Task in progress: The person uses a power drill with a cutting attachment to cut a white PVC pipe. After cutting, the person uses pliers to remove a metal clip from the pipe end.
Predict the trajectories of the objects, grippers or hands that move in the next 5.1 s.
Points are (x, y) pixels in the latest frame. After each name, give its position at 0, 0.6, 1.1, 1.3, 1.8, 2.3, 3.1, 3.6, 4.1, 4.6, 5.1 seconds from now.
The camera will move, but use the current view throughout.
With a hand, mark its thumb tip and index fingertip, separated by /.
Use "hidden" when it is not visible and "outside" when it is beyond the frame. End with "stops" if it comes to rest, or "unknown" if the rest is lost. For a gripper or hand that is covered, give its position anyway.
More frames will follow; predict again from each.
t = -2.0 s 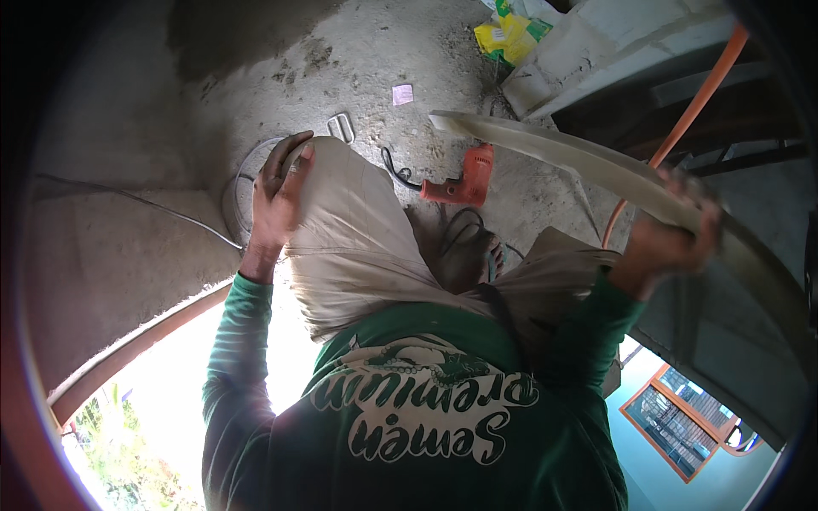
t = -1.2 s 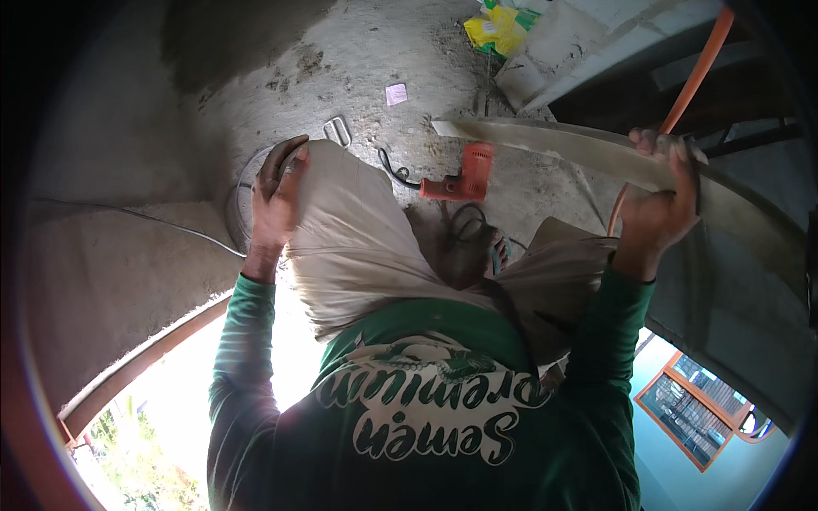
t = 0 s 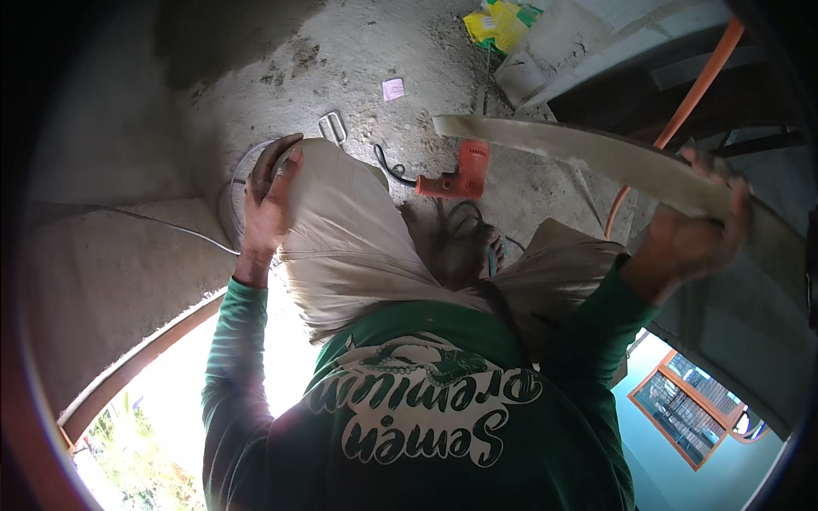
long hollow aluminium bar: (594, 151) (571, 150) (548, 154) (542, 157) (558, 154) (569, 140) (590, 125) (587, 151) (613, 36) outside (263, 39)
left hand: (298, 152)/(300, 138) (296, 152)/(298, 137) (298, 152)/(298, 137) (299, 151)/(299, 136) (296, 151)/(298, 136) (301, 154)/(301, 140) (299, 158)/(288, 148) (296, 157)/(290, 148) (465, 112)/(431, 19) outside (245, 10)/(262, 22)
right hand: (734, 178)/(717, 156) (655, 164)/(666, 141) (639, 182)/(653, 156) (638, 184)/(651, 151) (667, 194)/(667, 168) (683, 166)/(683, 144) (703, 127)/(696, 117) (722, 165)/(715, 147) (729, 62)/(713, 15) (496, 151)/(519, 57) (455, 229)/(484, 137)

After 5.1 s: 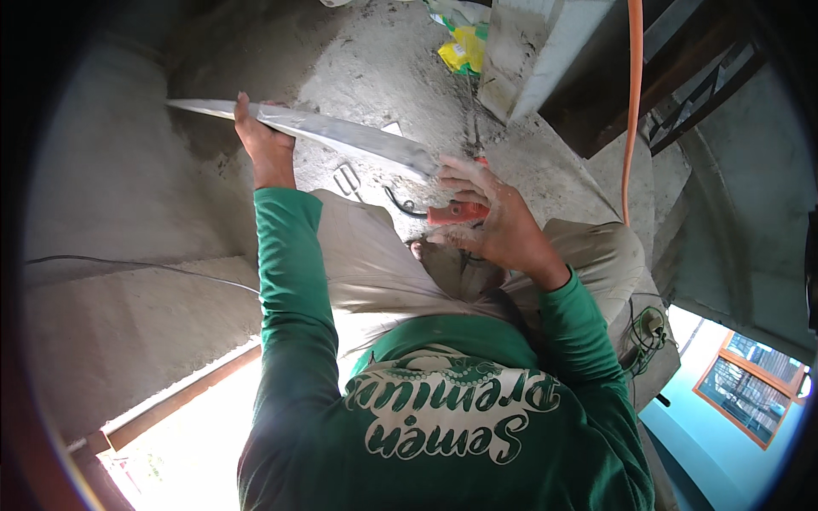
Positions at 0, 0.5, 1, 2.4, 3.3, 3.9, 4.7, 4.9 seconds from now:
long hollow aluminium bar: (262, 115) (252, 107) (267, 114) (266, 111) (323, 111) (355, 131) (313, 111) (313, 111)
left hand: (240, 94)/(257, 101) (245, 86)/(258, 106) (263, 93)/(271, 109) (267, 100)/(276, 113) (327, 106)/(317, 114) (352, 241)/(304, 203) (343, 292)/(319, 263) (359, 306)/(336, 284)
right hand: (438, 242)/(446, 158) (409, 248)/(410, 168) (408, 238)/(414, 185) (402, 226)/(395, 195) (442, 192)/(450, 178) (481, 195)/(506, 186) (363, 226)/(381, 184) (426, 121)/(480, 109)

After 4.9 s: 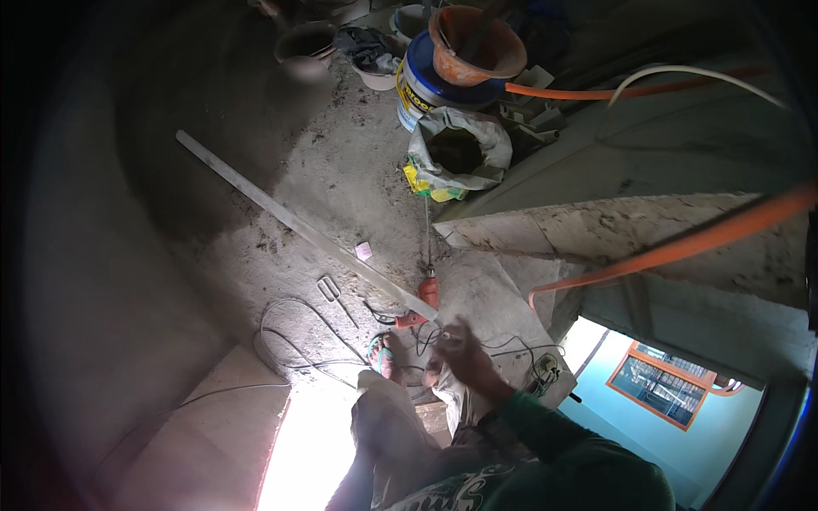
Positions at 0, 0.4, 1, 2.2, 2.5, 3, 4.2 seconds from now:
left hand: (391, 412)/(368, 397) (380, 406)/(366, 394) (322, 403)/(324, 396) (265, 63)/(248, 90) (262, 25)/(249, 51) outside outside
right hand: (434, 349)/(454, 318) (557, 246)/(551, 233) (544, 227)/(535, 223) (527, 272)/(517, 292) (420, 217)/(408, 242) (415, 44)/(423, 73) outside

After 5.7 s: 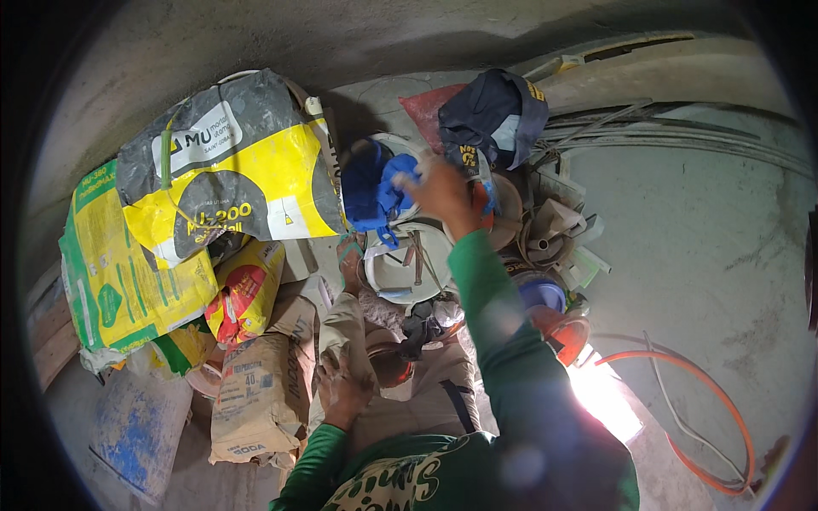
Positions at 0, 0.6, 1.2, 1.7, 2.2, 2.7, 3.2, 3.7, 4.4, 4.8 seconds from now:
bright blue cloth: (376, 189) (375, 172) stops
navy tool bag: (492, 116) (498, 118) (503, 126) (484, 143) (483, 138) (486, 136) (483, 140) (491, 139) (512, 143) (508, 145)
green-handled pliers: hidden hidden hidden hidden hidden (455, 143) (454, 146) (477, 153) (514, 154) (549, 185)
left hand: (368, 379)/(344, 342) (366, 377)/(341, 342) (448, 136)/(408, 123) (414, 130)/(404, 130) (422, 133)/(411, 131) (425, 133)/(414, 129) (421, 137)/(410, 135) (433, 130)/(411, 129) (452, 176)/(456, 161) (433, 212)/(443, 198)
right hand: (403, 179)/(420, 149) (497, 117)/(508, 105) (449, 170)/(449, 159) (478, 146)/(477, 138) (448, 144)/(449, 143) (461, 149)/(464, 143) (461, 141)/(459, 137) (517, 162)/(506, 149) (523, 200)/(521, 176) (545, 224)/(554, 205)

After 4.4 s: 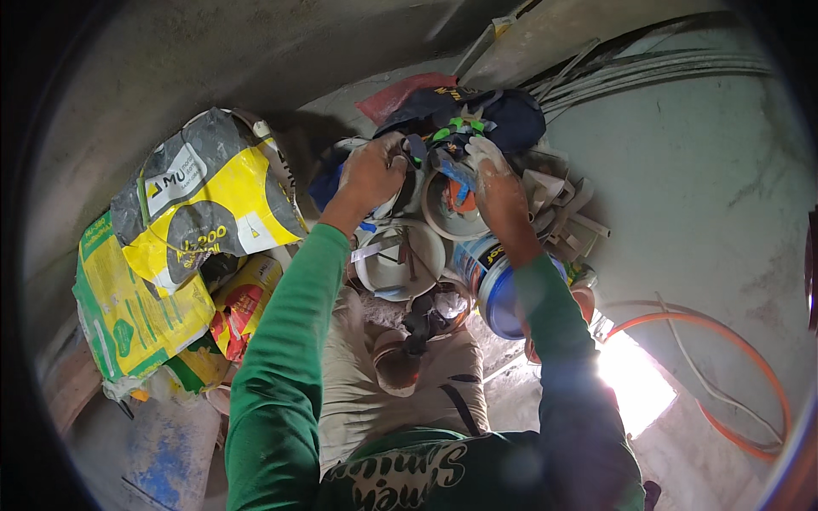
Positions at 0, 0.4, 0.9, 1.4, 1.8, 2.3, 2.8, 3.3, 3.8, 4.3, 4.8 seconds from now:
green-handled pliers: (460, 128) (485, 146) (463, 401) (585, 450) (582, 450) (596, 438) (650, 397) (674, 353) (668, 336) (664, 344) (671, 336)
left hand: (399, 163)/(403, 148) (386, 201)/(396, 186) (466, 362)/(467, 357) (604, 448)/(601, 433) (635, 421)/(639, 404) (650, 374)/(654, 342) (650, 372)/(647, 353) (633, 377)/(623, 370) (650, 393)/(641, 390) (637, 394)/(628, 396) (651, 393)/(645, 394)
right hand: (480, 172)/(472, 148) (491, 188)/(496, 166) (479, 448)/(505, 412) (568, 467)/(560, 458) (579, 455)/(581, 441) (595, 442)/(595, 432) (647, 400)/(647, 394) (672, 360)/(668, 356) (670, 342)/(668, 337) (667, 348)/(667, 342) (675, 342)/(674, 335)

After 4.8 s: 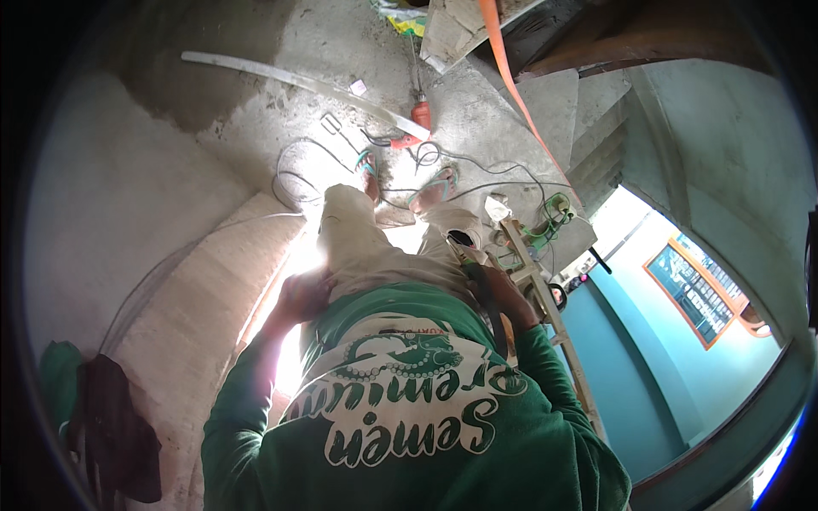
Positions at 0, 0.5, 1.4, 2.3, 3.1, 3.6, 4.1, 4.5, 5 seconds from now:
long hollow aluminium bar: (311, 84) (311, 84) (346, 107) (309, 132) (321, 132) (325, 131) (331, 130) stops
green-handled pliers: (468, 263) (446, 198) (457, 134) (414, 172) (422, 173) (432, 171) stops
left hand: (334, 284)/(326, 278) (360, 212)/(357, 205) (376, 100)/(373, 101) (326, 120)/(332, 123) (346, 113)/(352, 116) (350, 113)/(355, 117) (354, 112)/(358, 116) (361, 112)/(365, 116) (361, 114)/(364, 119)
right hand: (465, 281)/(473, 276) (442, 216)/(441, 210) (450, 158)/(449, 132) (437, 182)/(423, 162) (437, 187)/(439, 174) (443, 185)/(440, 168) (447, 182)/(444, 172) stops

